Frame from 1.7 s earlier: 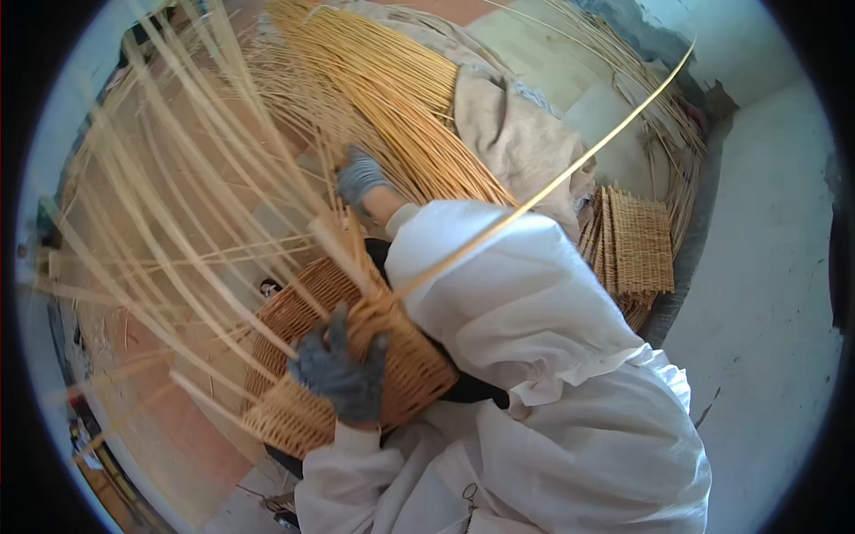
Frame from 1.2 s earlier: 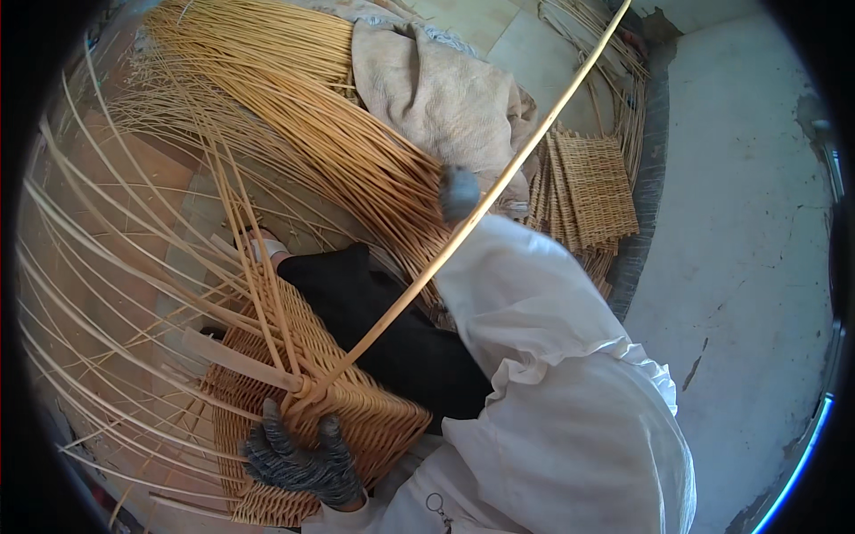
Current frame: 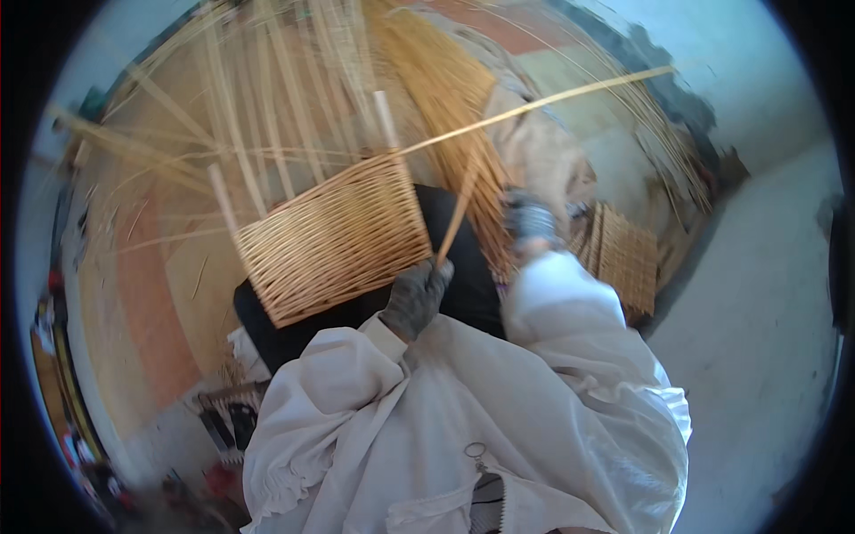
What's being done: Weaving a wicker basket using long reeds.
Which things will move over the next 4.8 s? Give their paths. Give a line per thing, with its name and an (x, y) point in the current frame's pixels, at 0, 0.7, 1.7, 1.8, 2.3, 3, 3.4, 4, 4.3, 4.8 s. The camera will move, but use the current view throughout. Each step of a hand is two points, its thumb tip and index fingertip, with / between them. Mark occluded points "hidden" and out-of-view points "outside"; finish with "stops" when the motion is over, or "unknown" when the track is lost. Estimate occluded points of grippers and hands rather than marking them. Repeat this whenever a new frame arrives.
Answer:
wicker basket: (334, 240) (334, 240) (326, 241) (325, 241) (339, 234) (323, 245) (356, 232) (362, 241) (354, 236) (350, 243)
long reed: (461, 207) (379, 178) (322, 172) (319, 171) (355, 137) (251, 142) (326, 100) (310, 93) (400, 117) (400, 70)
left hand: (442, 270)/(442, 267) (298, 315)/(295, 298) (237, 249)/(249, 242) (237, 253)/(250, 244) (272, 207)/(264, 207) (277, 202)/(281, 223) (285, 204)/(280, 224) (298, 199)/(280, 216) (297, 176)/(274, 170) (340, 170)/(333, 180)
right hand: (518, 191)/(509, 194) (320, 227)/(324, 232) (383, 160)/(380, 163) (378, 155)/(375, 159) (375, 152)/(374, 155) (247, 109)/(261, 91) (340, 64)/(340, 73) (335, 119)/(335, 119) (398, 126)/(391, 133) (419, 96)/(424, 87)

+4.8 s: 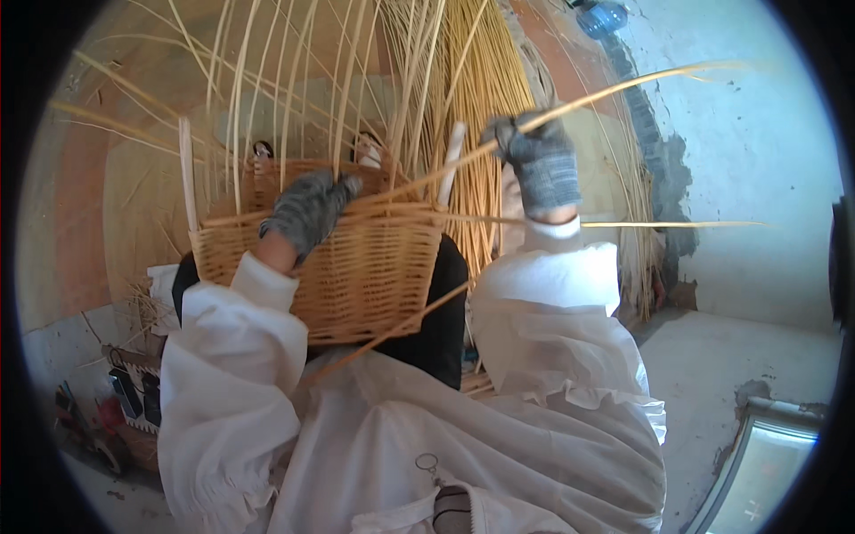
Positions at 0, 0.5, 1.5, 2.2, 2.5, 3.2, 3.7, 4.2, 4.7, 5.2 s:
wicker basket: (327, 260) (321, 253) (328, 256) (318, 250) (318, 250) (314, 250) (326, 249) (338, 246) (343, 247) (306, 265)
long reed: (514, 131) (410, 73) (530, 216) hidden hidden hidden hidden hidden hidden hidden
long reed: (434, 304) (434, 304) (446, 308) (344, 312) (409, 226) (446, 281) (413, 331) (412, 343) (428, 341) (492, 73)
left hand: (359, 188)/(342, 190) (363, 177)/(335, 189) (383, 245)/(361, 198) (239, 328)/(241, 304) (193, 244)/(203, 223) (256, 202)/(266, 187) (253, 203)/(265, 194) (259, 208)/(267, 195) (257, 208)/(269, 197) (180, 291)/(185, 244)
right hand: (503, 163)/(516, 157) (391, 56)/(415, 21) (390, 338)/(378, 322) (320, 351)/(303, 321) (194, 256)/(211, 227) (206, 254)/(203, 239) (202, 276)/(193, 257) (211, 268)/(205, 254) (209, 271)/(200, 256) (64, 239)/(113, 212)

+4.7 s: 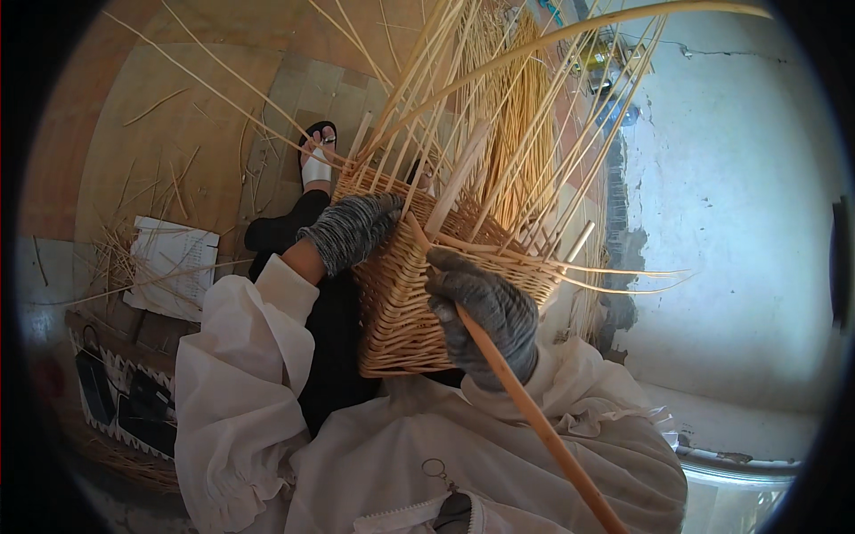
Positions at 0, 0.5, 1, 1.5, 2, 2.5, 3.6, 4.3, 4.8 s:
wicker basket: (425, 278) (480, 306) (435, 288) (435, 288) (435, 288) (435, 288) (423, 272) (441, 264) (444, 279)
long reed: (505, 374) (724, 315) (414, 425) (434, 408) (445, 408) (362, 403) stops
long reed: hidden hidden hidden (484, 289) (504, 296) (606, 367) (576, 280) (473, 383) (537, 229)
left hand: (384, 219)/(395, 211) (522, 337)/(517, 286) (242, 409)/(235, 394) (329, 365)/(328, 350) (378, 413)/(369, 404) (455, 403)/(457, 385) (387, 207)/(398, 198) (415, 110)/(457, 174) (432, 152)/(437, 175)
right hand: (433, 300)/(437, 282) (723, 328)/(685, 304) (515, 400)/(510, 408) (465, 324)/(464, 323) (507, 342)/(508, 340) (566, 377)/(563, 372) (473, 241)/(470, 222) (436, 378)/(429, 350) (524, 214)/(510, 227)

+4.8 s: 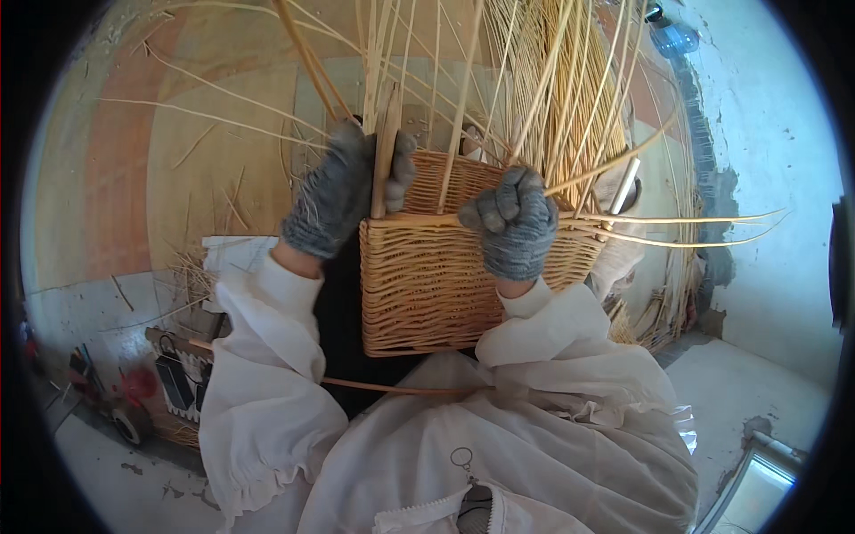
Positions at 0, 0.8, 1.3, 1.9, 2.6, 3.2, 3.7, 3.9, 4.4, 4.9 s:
wicker basket: (454, 260) (459, 260) (461, 262) (468, 270) (480, 266) (478, 263) (503, 273) (477, 265) (457, 263) (491, 277)
long reed: (554, 190) (543, 107) (618, 214) (597, 196) (641, 221) (644, 203) (672, 227) (649, 151) (659, 278) hidden
left hand: (379, 135)/(407, 154) (405, 217)/(381, 214) (397, 207)/(373, 206) (424, 192)/(404, 187) (484, 208)/(468, 195) (486, 195)/(454, 175) (582, 201)/(555, 183) (574, 206)/(547, 201) (568, 277)/(564, 220) (452, 175)/(466, 133)
right hand: (536, 172)/(517, 192) (507, 124)/(506, 99) (587, 188)/(568, 183) (572, 197)/(553, 196) (624, 209)/(626, 206) (642, 193)/(648, 171) (660, 214)/(669, 216) (634, 159)/(638, 150) (607, 254)/(606, 232) (610, 207)/(604, 195)

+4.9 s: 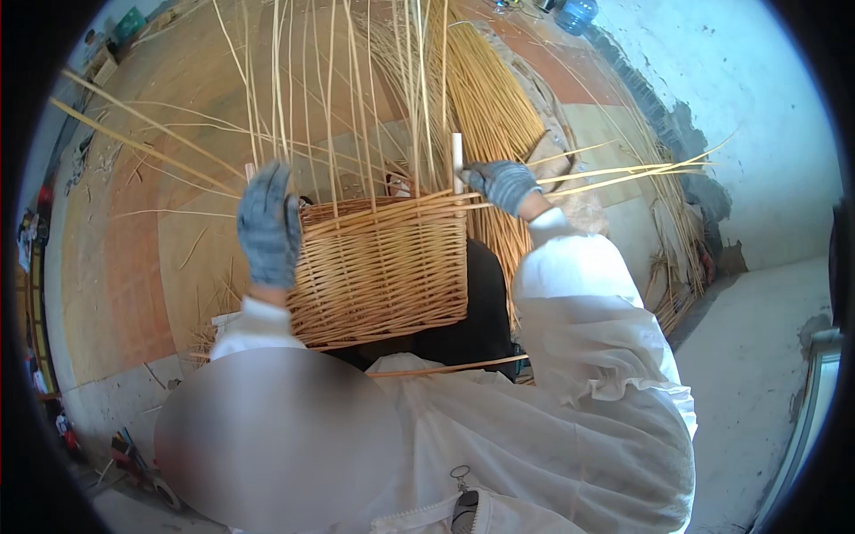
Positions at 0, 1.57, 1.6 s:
left hand: (297, 202)/(293, 175) (467, 223)/(444, 184) (470, 226)/(444, 186)
right hand: (462, 176)/(469, 172) (505, 161)/(517, 175) (508, 177)/(519, 184)

